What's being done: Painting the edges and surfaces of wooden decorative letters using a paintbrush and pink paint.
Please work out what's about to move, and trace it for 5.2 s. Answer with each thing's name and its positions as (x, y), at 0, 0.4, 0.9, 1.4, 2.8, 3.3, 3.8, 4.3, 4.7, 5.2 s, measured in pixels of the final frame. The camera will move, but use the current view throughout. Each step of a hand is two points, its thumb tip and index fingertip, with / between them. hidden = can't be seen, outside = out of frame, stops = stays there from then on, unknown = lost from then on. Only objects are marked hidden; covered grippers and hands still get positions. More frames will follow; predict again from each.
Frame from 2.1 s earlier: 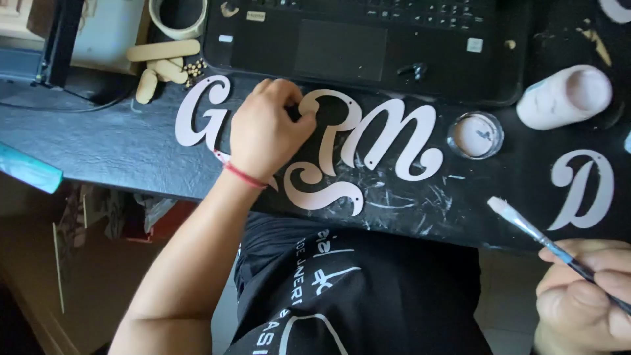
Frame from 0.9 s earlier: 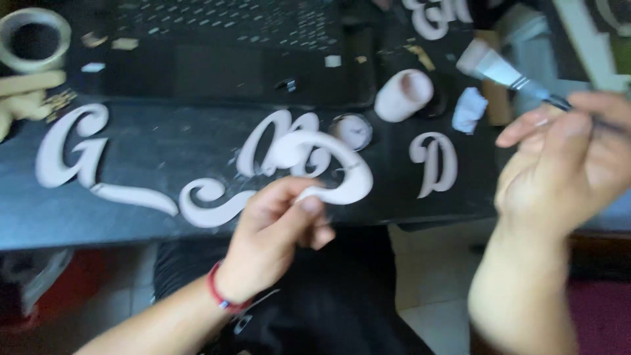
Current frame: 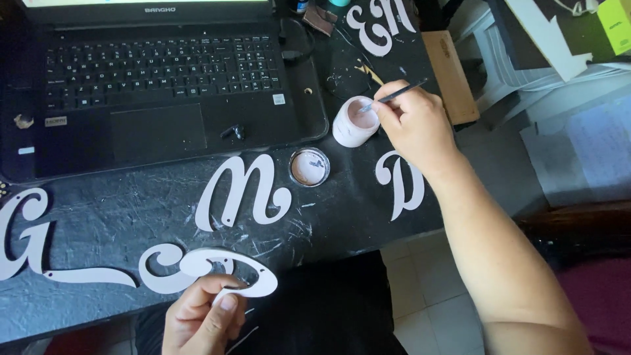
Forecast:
pale pink wooden letter P: (259, 289) (264, 277) (305, 238) (300, 267) (295, 285) stops
paintbrush with blue and black handle: (392, 96) (446, 85) (445, 259) (361, 268) (344, 257) (358, 255) (376, 272) (361, 287) (363, 286) (355, 300)
left hand: (232, 297)/(244, 288) (236, 285)/(248, 280) (268, 249)/(285, 253) (273, 268)/(280, 272) (267, 288)/(274, 286) (270, 288)/(278, 288) (272, 290)/(280, 287) (271, 292)/(280, 292) stops
right hand: (375, 105)/(378, 99) (420, 89)/(425, 84) (476, 283)/(491, 268) (357, 283)/(380, 261) (339, 263)/(361, 245) (359, 260)/(380, 246) (379, 280)/(402, 271) (353, 289)/(377, 282) (357, 282)/(374, 288) (349, 301)/(362, 313)

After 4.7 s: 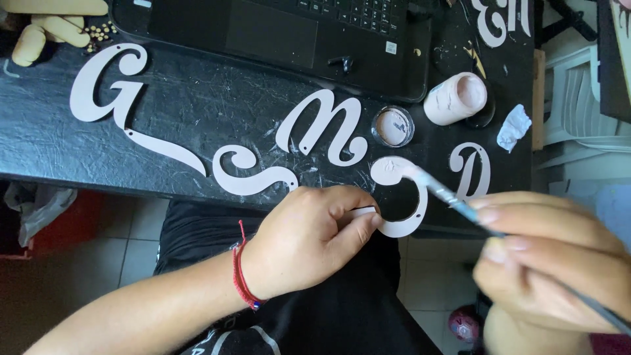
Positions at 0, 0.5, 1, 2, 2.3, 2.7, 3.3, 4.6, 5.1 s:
paintbrush with blue and black handle: (503, 239) (495, 247) (497, 233) (501, 236) (526, 232) (525, 231) (538, 229) (534, 266) (532, 238)
right hand: (494, 234)/(521, 242) (481, 249)/(508, 260) (483, 232)/(510, 236) (475, 226)/(508, 228) (526, 236)/(559, 241) (519, 234)/(548, 232) (524, 225)/(549, 220) (531, 271)/(555, 265) (540, 238)/(558, 228)

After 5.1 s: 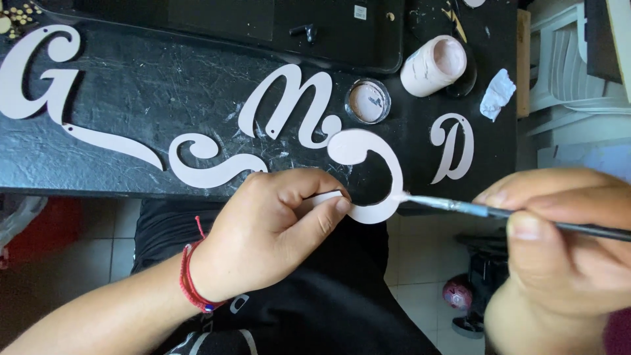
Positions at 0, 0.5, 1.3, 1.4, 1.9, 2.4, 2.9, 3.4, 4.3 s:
pale pink wooden letter P: (374, 214) (368, 213) (366, 204) (364, 202) (370, 193) (365, 200) (364, 208) (366, 225) (358, 260)
paintbrush with blue and black handle: (513, 215) (512, 196) (425, 276) (424, 276) (469, 287) (509, 250) (518, 277) (519, 243) (512, 206)
left hand: (343, 202)/(341, 219) (337, 202)/(335, 219) (336, 188)/(338, 209) (337, 190)/(340, 208) (339, 182)/(342, 196) (333, 190)/(338, 202) (332, 196)/(337, 212) (334, 212)/(335, 228) (330, 241)/(321, 256)
right hand: (521, 215)/(540, 202) (530, 197)/(542, 183) (413, 292)/(433, 296) (412, 288)/(430, 293) (462, 314)/(483, 283) (508, 255)/(530, 246) (543, 284)/(485, 250) (521, 252)/(534, 232) (518, 206)/(488, 184)

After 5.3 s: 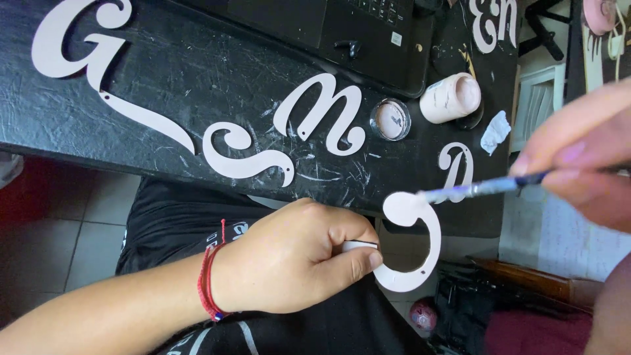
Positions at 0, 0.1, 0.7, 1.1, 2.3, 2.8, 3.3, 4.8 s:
pale pink wooden letter P: (400, 281) (401, 283) (400, 291) (402, 291) (394, 269) (399, 247) (399, 177) (405, 183)
paintbrush with blue and black handle: (527, 180) (531, 173) (528, 206) (521, 207) (520, 157) (557, 145) (506, 272) (465, 291)
left hand: (378, 257)/(360, 270) (379, 261)/(363, 273) (378, 268)/(366, 279) (376, 269)/(367, 276) (373, 247)/(363, 260) (370, 227)/(358, 241) (359, 200)/(367, 197) (368, 216)/(372, 215)
right hand: (561, 160)/(515, 175) (592, 162)/(525, 158) (541, 184)/(533, 164) (540, 185)/(514, 174) (523, 138)/(499, 140) (583, 156)/(578, 162) (535, 293)/(511, 271) (448, 300)/(470, 297)

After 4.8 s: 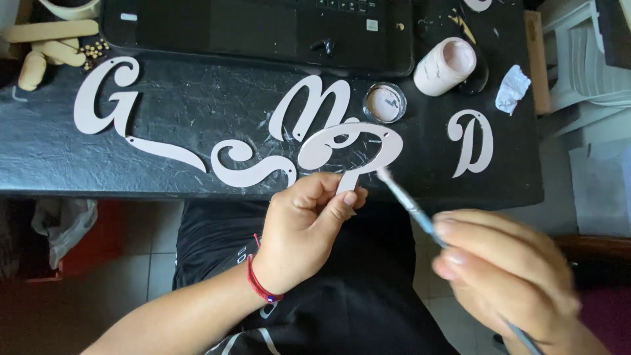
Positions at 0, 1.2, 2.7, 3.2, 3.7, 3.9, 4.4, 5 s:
pale pink wooden letter P: (385, 158) (390, 164) (395, 160) (400, 165) (397, 162) (405, 166) (406, 165) (407, 170)
paintbrush with blue and black handle: (449, 248) (461, 269) (437, 276) (495, 263) (453, 277) (440, 275) (429, 277) (500, 276)
left hand: (354, 195)/(360, 194) (359, 200)/(362, 203) (368, 201)/(371, 198) (368, 205)/(373, 204) (366, 203)/(371, 202) (372, 203)/(374, 207) (374, 202)/(376, 205) (368, 215)/(379, 212)
right hand: (436, 261)/(452, 253) (444, 279)/(463, 271) (413, 261)/(429, 252) (475, 258)/(499, 250) (441, 278)/(459, 273) (425, 266)/(439, 263) (414, 274)/(431, 269) (498, 277)/(531, 266)

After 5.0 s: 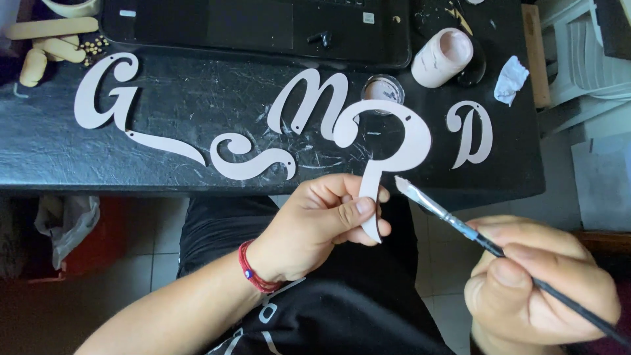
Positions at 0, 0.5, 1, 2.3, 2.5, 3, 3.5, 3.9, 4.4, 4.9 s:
pale pink wooden letter P: (409, 158) (420, 166) (425, 167) (384, 159) (356, 163) (346, 190) (314, 179) (278, 171) (277, 163) (308, 165)
paintbrush with blue and black handle: (505, 258) (503, 243) (507, 232) (465, 213) (451, 207) (452, 199) (531, 128) (541, 20) (529, 17) (553, 99)
left hand: (371, 204)/(381, 201) (378, 210)/(388, 204) (381, 214)/(392, 206) (281, 190)/(315, 166) (257, 225)/(314, 128) (293, 287)/(317, 134) (282, 265)/(295, 147) (269, 258)/(249, 140) (269, 243)/(252, 137) (307, 246)/(277, 142)
right hand: (503, 259)/(535, 248) (508, 238)/(533, 229) (532, 234)/(545, 226) (414, 219)/(462, 203) (406, 217)/(448, 195) (410, 226)/(450, 193) (517, 137)/(532, 122) (516, 20)/(509, 21) (504, 22)/(496, 27) (597, 90)/(578, 91)

